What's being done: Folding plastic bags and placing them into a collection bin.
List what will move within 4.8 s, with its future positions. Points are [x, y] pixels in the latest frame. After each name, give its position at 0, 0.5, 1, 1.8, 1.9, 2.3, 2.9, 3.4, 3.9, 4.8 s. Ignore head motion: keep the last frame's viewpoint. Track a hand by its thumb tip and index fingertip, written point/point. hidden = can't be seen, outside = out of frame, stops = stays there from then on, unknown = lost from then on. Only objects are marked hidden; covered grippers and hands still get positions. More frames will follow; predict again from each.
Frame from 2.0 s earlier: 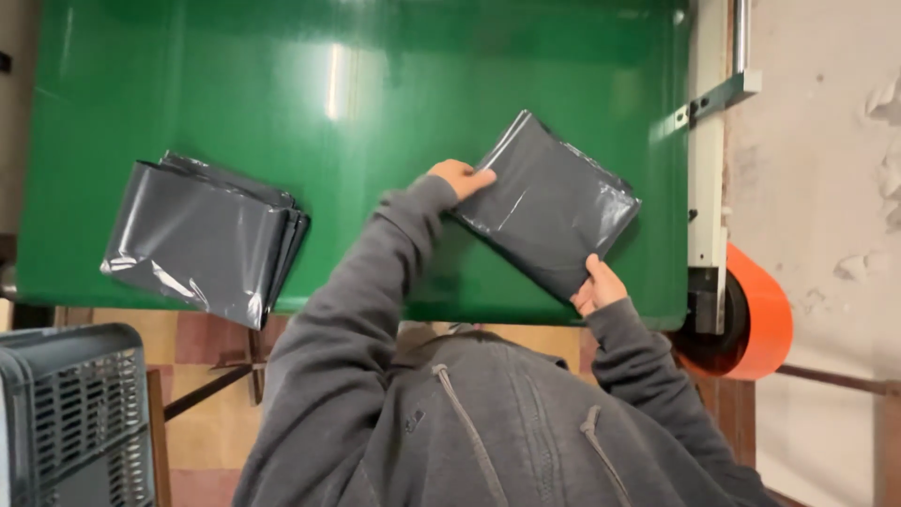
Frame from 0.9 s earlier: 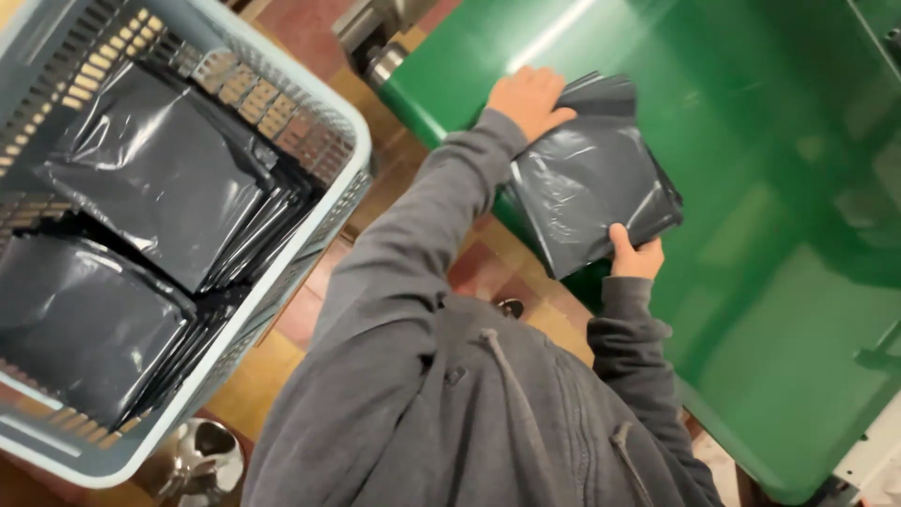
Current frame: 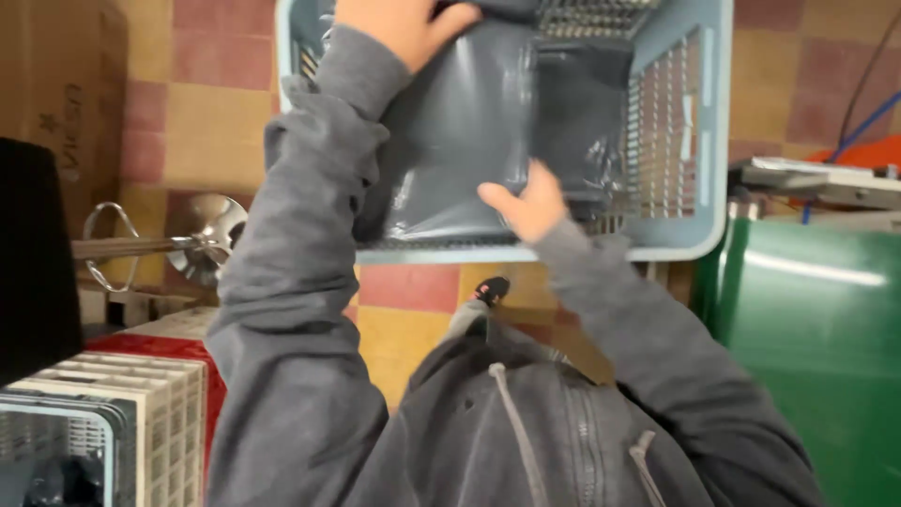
wide black plastic bag bundle: [453, 134] [420, 121] [475, 213] stops
narrow black plastic bag bundle: hidden hidden hidden hidden hidden outside outside [887, 487] outside outside
right hand: [497, 197]/[502, 173] [430, 188]/[448, 182] [629, 392]/[615, 386] outside outside outside outside outside outside outside

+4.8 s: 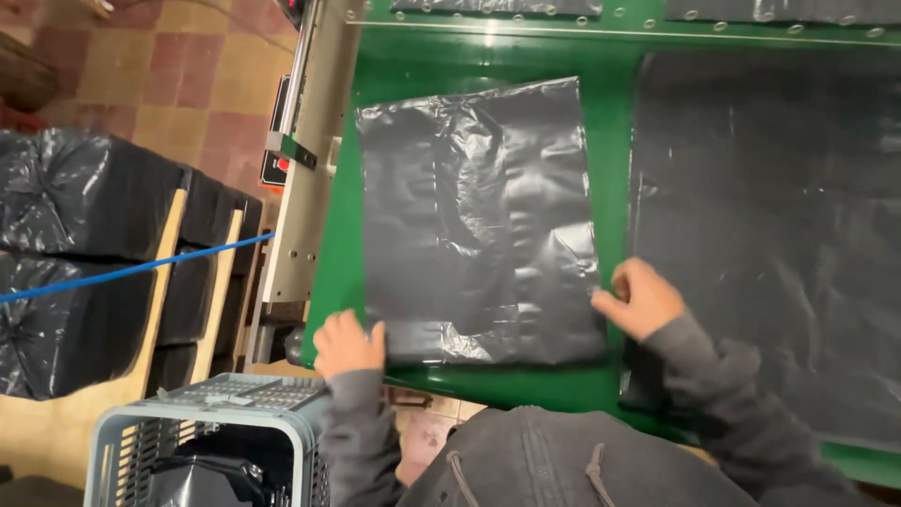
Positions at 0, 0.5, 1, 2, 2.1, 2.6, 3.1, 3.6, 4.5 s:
narrow black plastic bag bundle: [479, 225] [478, 237] [488, 291] [506, 337] [505, 313] [495, 358] [477, 347] stops
wide black plastic bag bundle: [774, 246] [774, 246] [774, 246] [774, 246] [774, 246] [774, 246] [822, 255] [827, 193] [805, 249]
left hand: [391, 323]/[363, 315] [497, 239]/[489, 211] [321, 210]/[366, 205] [449, 313]/[461, 329] [429, 278]/[447, 307] [488, 316]/[467, 296] [637, 338]/[608, 317] [643, 293]/[615, 282] [572, 163]/[602, 178]
right hand: [590, 295]/[612, 282] [542, 126]/[553, 101] [582, 326]/[572, 319] [530, 390]/[524, 379] [556, 354]/[553, 353] [761, 328]/[766, 299] [853, 224]/[857, 200] [867, 80]/[878, 56] outside/[893, 276]

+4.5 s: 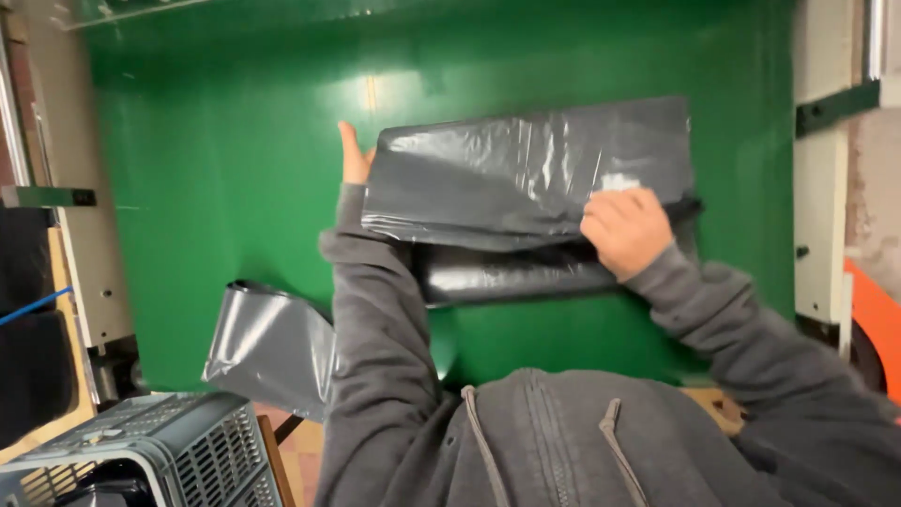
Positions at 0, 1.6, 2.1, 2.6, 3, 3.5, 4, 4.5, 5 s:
narrow black plastic bag bundle: [275, 348] [275, 348] [224, 281] hidden hidden hidden hidden hidden hidden
wide black plastic bag bundle: [532, 197] [635, 253] [347, 290] [357, 283] outside outside outside hidden hidden
left hand: [349, 134]/[393, 139] [515, 277]/[511, 270] [200, 350]/[179, 340] [227, 347]/[216, 339] outside outside outside outside [350, 377]/[352, 367]
right hand: [586, 217]/[584, 219] [662, 308]/[667, 320] [378, 329]/[382, 312] [352, 308]/[326, 267] outside outside outside [382, 431]/[386, 430] [538, 375]/[541, 359]

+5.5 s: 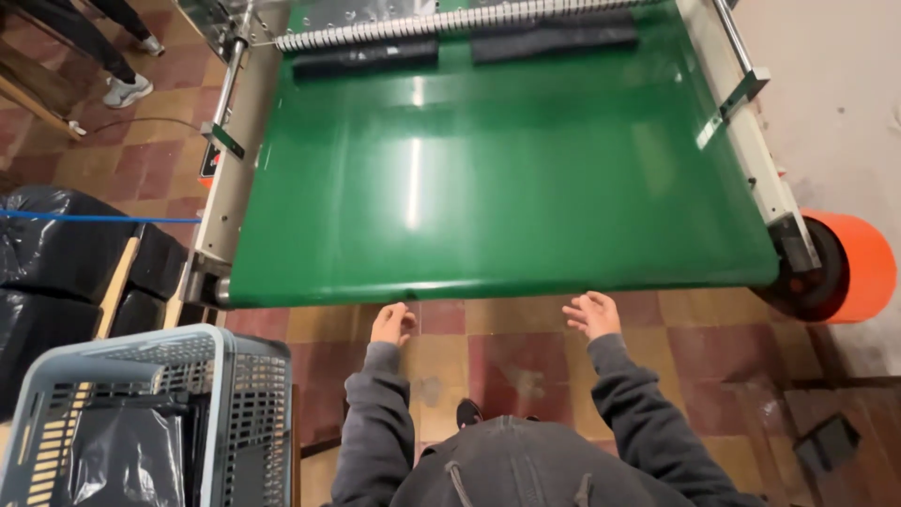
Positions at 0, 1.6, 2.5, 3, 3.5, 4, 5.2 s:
narrow black plastic bag bundle: [366, 35] [358, 201] [384, 187] [393, 209] [385, 192] [390, 222] [390, 241]
wide black plastic bag bundle: [552, 28] [555, 159] [536, 108] stops
left hand: [403, 300]/[405, 304] [303, 239]/[313, 234] [294, 254]/[289, 263] [392, 179]/[381, 157] [275, 160]/[329, 163] [326, 246]/[298, 230] [361, 219]/[346, 207]
right hand: [585, 292]/[592, 290] [674, 81]/[634, 65] [469, 228]/[475, 226] [420, 115]/[425, 91] [398, 95]/[393, 83] [463, 234]/[444, 223] [570, 187]/[573, 173]

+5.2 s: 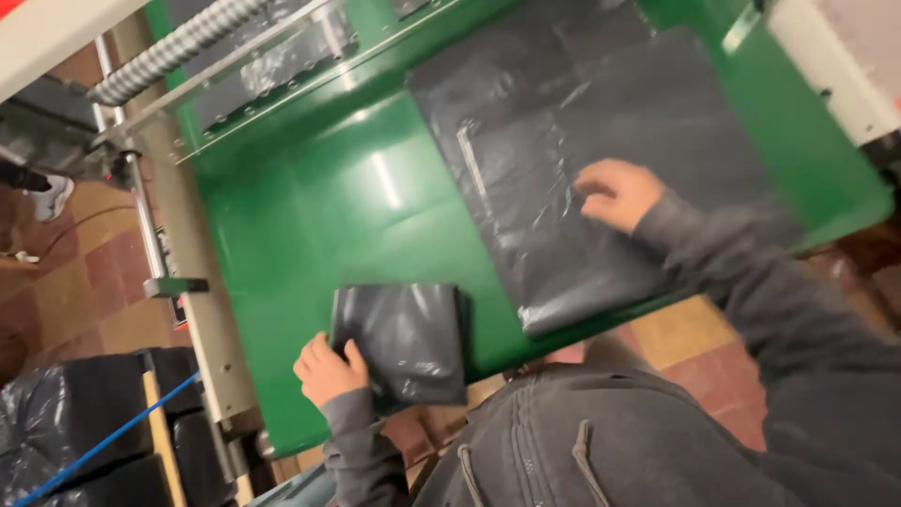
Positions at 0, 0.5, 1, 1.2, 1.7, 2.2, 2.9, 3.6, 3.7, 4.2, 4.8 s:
narrow black plastic bag bundle: [401, 342] [397, 343] [397, 343] [397, 343] [397, 343] [397, 343] [397, 343] [397, 343] [397, 343] [360, 299] hidden
wide black plastic bag bundle: [591, 162] [591, 171] [578, 160] [576, 152] [587, 201] [602, 201] [627, 219] [687, 217] [555, 244] [449, 297] [302, 457]
left hand: [360, 341]/[337, 335] [508, 234]/[482, 218] [496, 214]/[459, 202] [533, 158]/[510, 145] [409, 192]/[450, 185] [566, 294]/[555, 284] [557, 213]/[542, 217] [592, 292]/[580, 274] [482, 332]/[453, 310] [368, 316]/[345, 315] outside
right hand: [581, 214]/[578, 191] [648, 78]/[651, 59] [582, 15]/outside [573, 33]/[574, 3] [690, 164]/[673, 160] [642, 275]/[620, 233] [691, 248]/[679, 253] [670, 239]/[658, 211] [591, 261]/[582, 240] [465, 325]/[466, 302] [341, 444]/[324, 431]

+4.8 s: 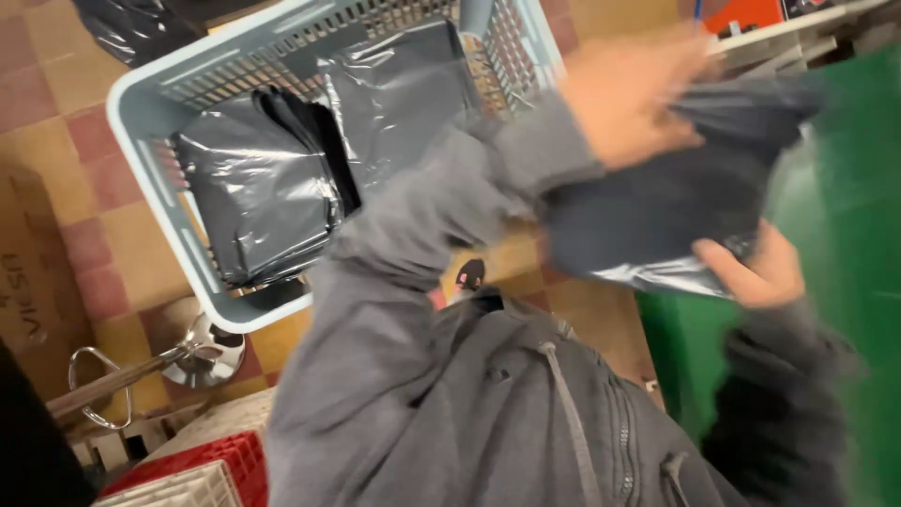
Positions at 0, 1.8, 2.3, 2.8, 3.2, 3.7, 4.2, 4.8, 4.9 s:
narrow black plastic bag bundle: outside outside outside outside outside [742, 139] [832, 274] [868, 171] [885, 165]
right hand: [705, 256]/[715, 231] outside outside outside outside [734, 506]/[728, 488] outside outside [871, 291]/[851, 292]

